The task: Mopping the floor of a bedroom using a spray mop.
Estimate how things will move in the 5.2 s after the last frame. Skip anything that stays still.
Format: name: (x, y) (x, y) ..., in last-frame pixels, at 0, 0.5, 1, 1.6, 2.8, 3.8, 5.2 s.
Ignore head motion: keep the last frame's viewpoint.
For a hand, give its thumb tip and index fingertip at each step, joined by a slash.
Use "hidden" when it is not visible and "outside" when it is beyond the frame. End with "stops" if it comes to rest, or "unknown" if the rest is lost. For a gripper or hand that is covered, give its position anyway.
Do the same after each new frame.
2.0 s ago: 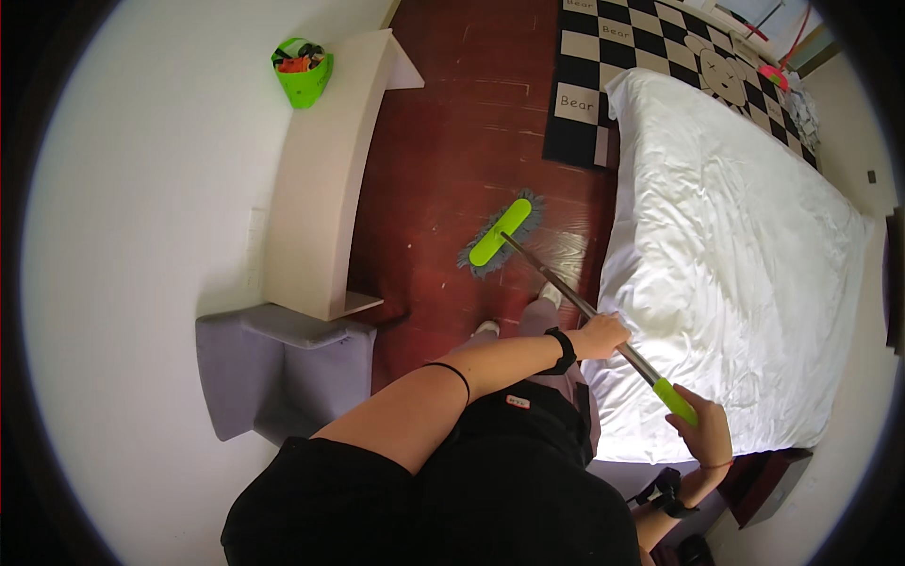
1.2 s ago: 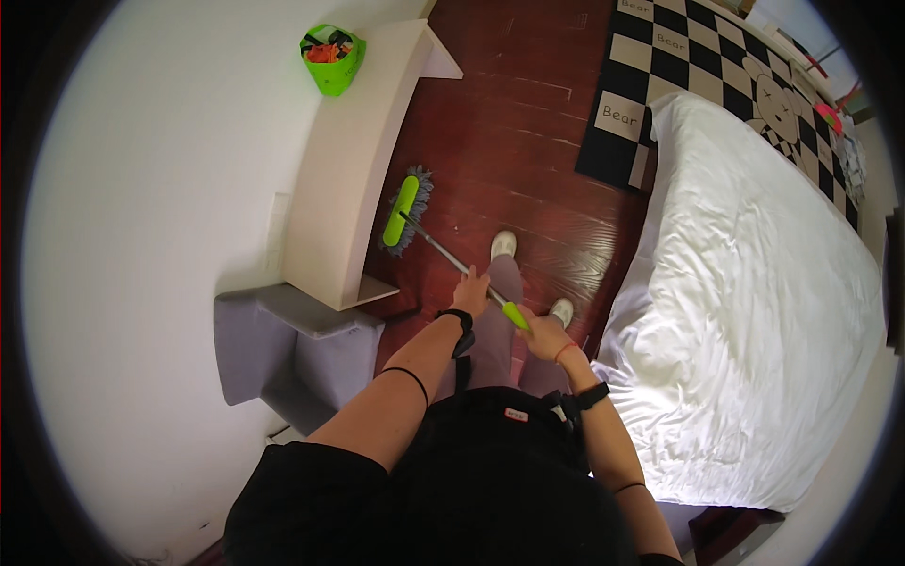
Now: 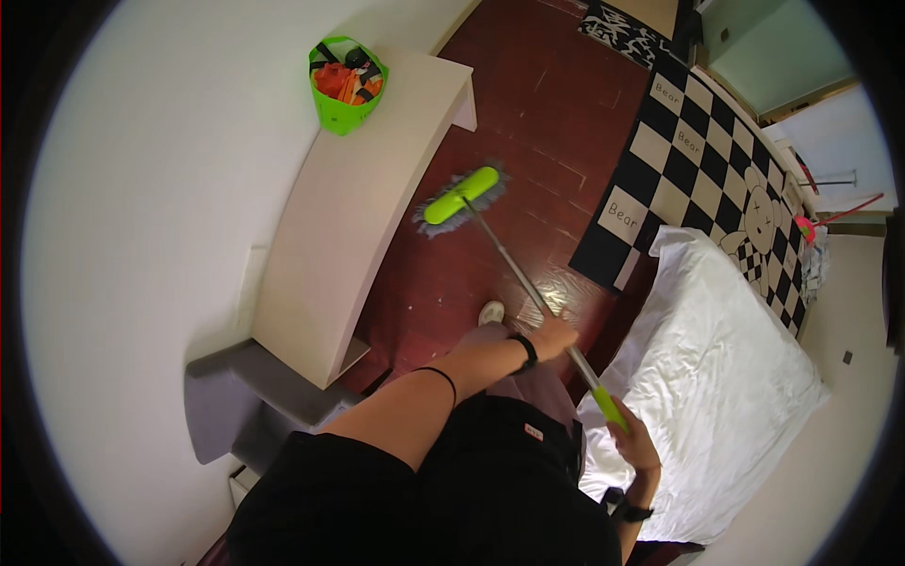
green flat mop with metal handle: (520, 277) (572, 251) (482, 187) (613, 201) (535, 57) outside (607, 22)
left hand: (563, 342)/(562, 343) (608, 318)/(609, 318) (505, 224)/(508, 216) (651, 264)/(653, 262) (586, 111)/(587, 112) (589, 2)/(598, 21) outside
right hand: (611, 426)/(615, 399) (657, 404)/(662, 376) (568, 255)/(565, 228) (727, 314)/(727, 291) (647, 102)/(641, 86) (571, 17)/(568, 24) (565, 44)/(560, 47)

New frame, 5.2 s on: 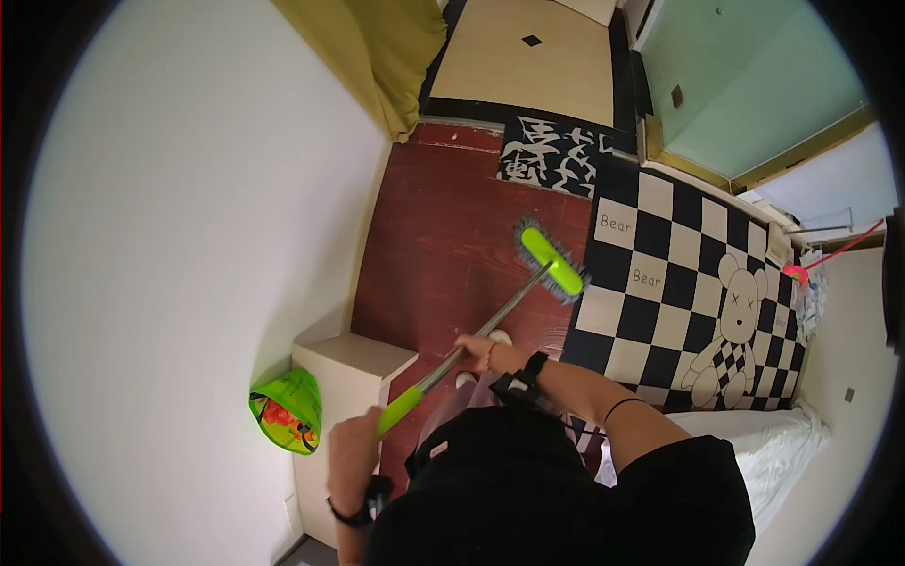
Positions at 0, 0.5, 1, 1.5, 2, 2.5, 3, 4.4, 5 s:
green flat mop with metal handle: (488, 327) (493, 336) (443, 315) (347, 252) (302, 344) (291, 325) (345, 170) (365, 76) (401, 34)
left hand: (385, 435)/(375, 421) (383, 415)/(357, 414) (342, 379)/(315, 383) (326, 339)/(314, 350) (264, 436)/(257, 453) (262, 395)/(254, 410) (303, 228)/(292, 231) (305, 107)/(296, 111) (359, 50)/(356, 49)
right hand: (454, 343)/(449, 348) (451, 344)/(449, 353) (419, 324)/(421, 329) (356, 271)/(363, 280) (331, 389)/(335, 391) (320, 355)/(326, 356) (349, 213)/(355, 214) (352, 118)/(355, 124) (395, 74)/(392, 82)

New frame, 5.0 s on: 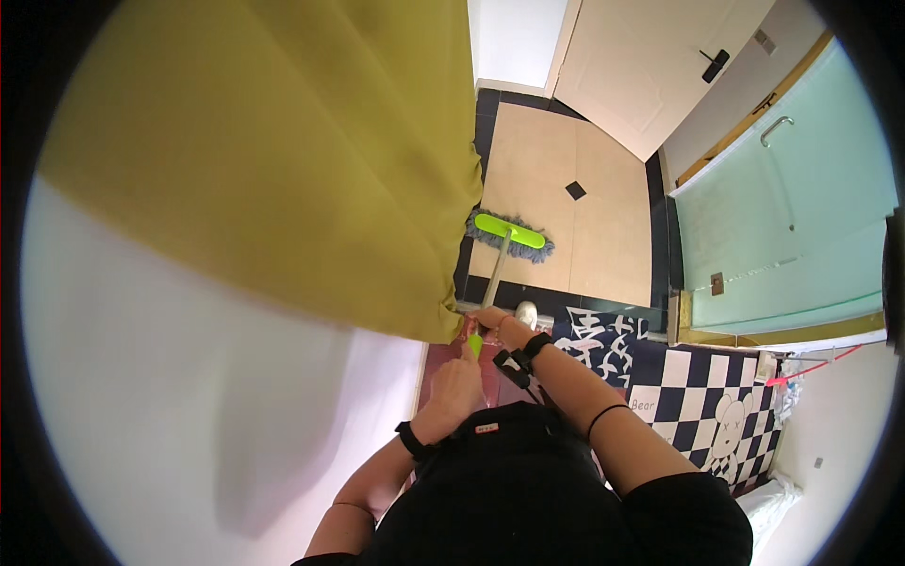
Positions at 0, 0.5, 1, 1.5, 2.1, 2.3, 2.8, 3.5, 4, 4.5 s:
green flat mop with metal handle: (495, 280) (523, 212) (534, 170) (540, 120) (545, 66) (543, 63) (526, 55) (567, 49) (596, 60) (604, 57)
left hand: (476, 370)/(464, 358) (519, 297)/(512, 269) (528, 228)/(521, 210) (536, 163)/(529, 147) (553, 82)/(547, 74) (545, 85)/(540, 75) (507, 43)/(508, 41) (544, 14)/(551, 14) (555, 11)/(568, 13) (573, 7)/(579, 8)
right hand: (470, 312)/(464, 320) (495, 259)/(494, 270) (506, 211)/(505, 214) (513, 161)/(515, 162) (524, 100)/(527, 102) (524, 91)/(526, 95) (493, 83)/(492, 84) (536, 71)/(532, 70) (569, 75)/(563, 75) (582, 75)/(577, 74)

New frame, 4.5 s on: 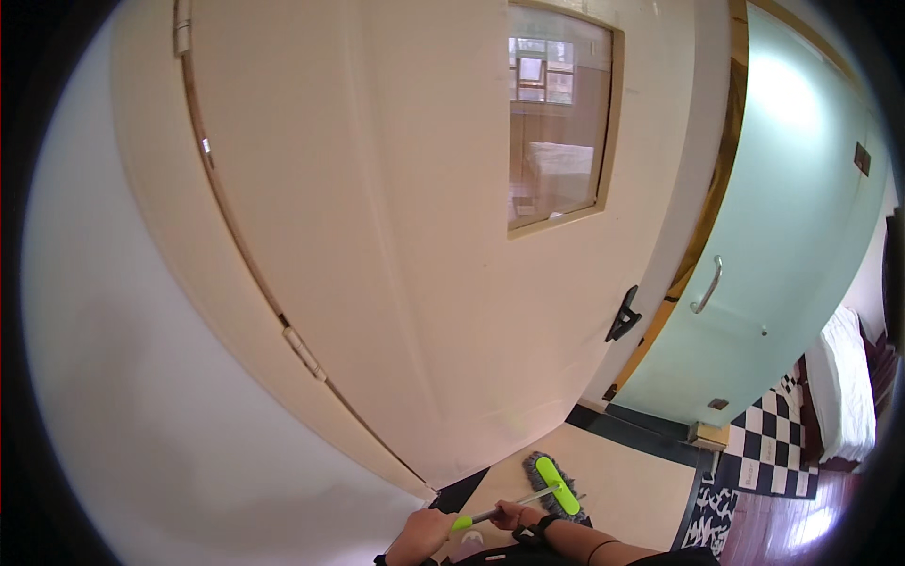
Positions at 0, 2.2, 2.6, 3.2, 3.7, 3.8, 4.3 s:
green flat mop with metal handle: (526, 499) (634, 443) (646, 433) (707, 473) (695, 439) (699, 446) (718, 522)
left hand: (452, 538)/(454, 525) (600, 400)/(596, 400) (614, 409)/(614, 403) (676, 461)/(681, 451) (687, 400)/(688, 389) (695, 400)/(699, 391) (720, 465)/(729, 462)
right hand: (493, 504)/(491, 511) (607, 447)/(602, 450) (620, 438)/(612, 440) (677, 474)/(671, 474) (656, 416)/(649, 421) (662, 422)/(655, 426) (692, 508)/(689, 507)

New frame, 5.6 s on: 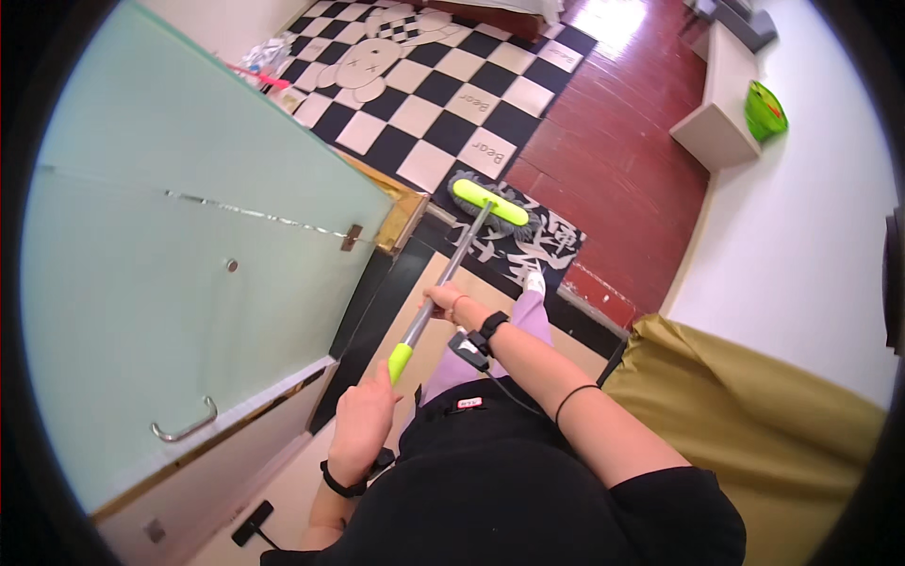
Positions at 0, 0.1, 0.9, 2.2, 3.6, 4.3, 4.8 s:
green flat mop with metal handle: (452, 267) (439, 266) (601, 232) (667, 248) (552, 95) (598, 81) (524, 121)
left hand: (400, 400)/(383, 368) (395, 402)/(376, 370) (537, 295)/(543, 264) (637, 222)/(640, 219) (522, 118)/(507, 101) (571, 85)/(567, 76) (645, 190)/(623, 187)
right hand: (426, 294)/(427, 295) (415, 295)/(416, 296) (561, 248)/(559, 246) (642, 250)/(638, 254) (523, 124)/(526, 136) (575, 110)/(573, 115) (530, 185)/(537, 194)

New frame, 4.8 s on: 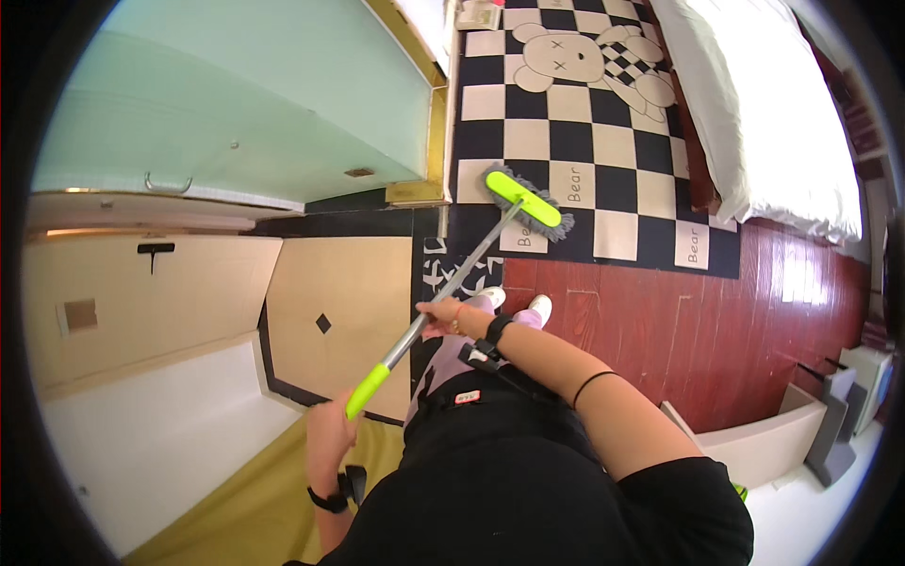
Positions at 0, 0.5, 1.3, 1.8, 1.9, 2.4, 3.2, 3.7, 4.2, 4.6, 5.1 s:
green flat mop with metal handle: (462, 272) (454, 277) (459, 185) (463, 151) (465, 135) (480, 49) (497, 17) outside outside outside outside
left hand: (359, 414)/(354, 394) (403, 444)/(391, 433) (402, 327)/(397, 323) (418, 276)/(412, 276) (424, 250)/(418, 250) (463, 106)/(453, 110) (443, 51)/(438, 54) (450, 1)/(443, 5) outside outside outside
right hand: (416, 305)/(421, 314) (418, 343)/(423, 347) (434, 251)/(434, 254) (442, 224)/(444, 221) (445, 203)/(446, 200) (470, 94)/(467, 94) (471, 57)/(470, 57) (477, 11)/(475, 10) outside outside outside

